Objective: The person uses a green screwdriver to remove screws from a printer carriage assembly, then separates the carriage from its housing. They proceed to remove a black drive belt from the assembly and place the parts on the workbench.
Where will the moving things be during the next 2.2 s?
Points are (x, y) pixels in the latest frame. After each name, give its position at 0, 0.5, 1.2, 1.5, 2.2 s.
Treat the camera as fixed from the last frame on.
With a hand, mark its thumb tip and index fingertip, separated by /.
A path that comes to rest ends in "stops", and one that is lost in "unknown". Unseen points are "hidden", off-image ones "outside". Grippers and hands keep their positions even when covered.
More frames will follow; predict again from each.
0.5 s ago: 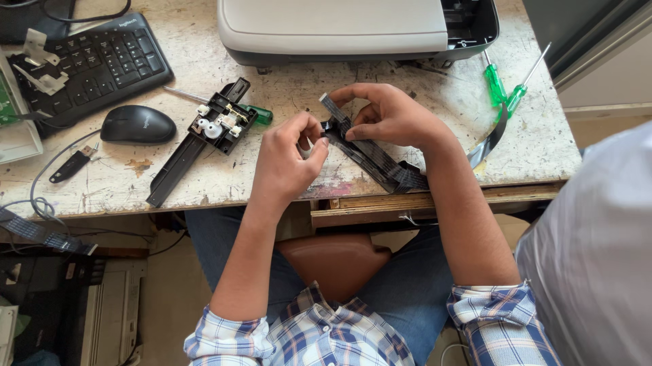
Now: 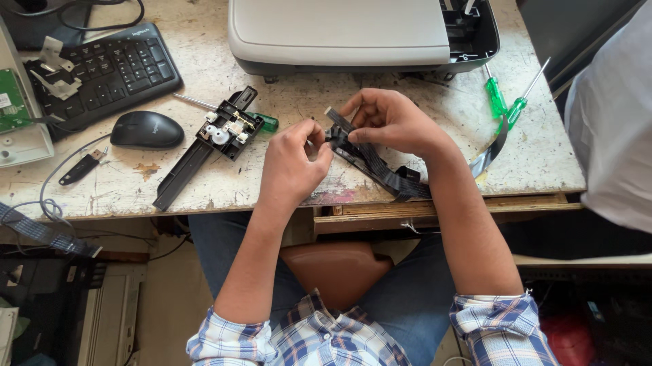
left hand: (327, 146)/(318, 146) (331, 153)/(328, 133) (343, 152)/(334, 125) (342, 141)/(336, 129) (374, 170)/(375, 161)
right hand: (352, 140)/(344, 117) (349, 142)/(355, 131) (351, 142)/(358, 129) (351, 140)/(358, 123) (363, 136)/(360, 120)

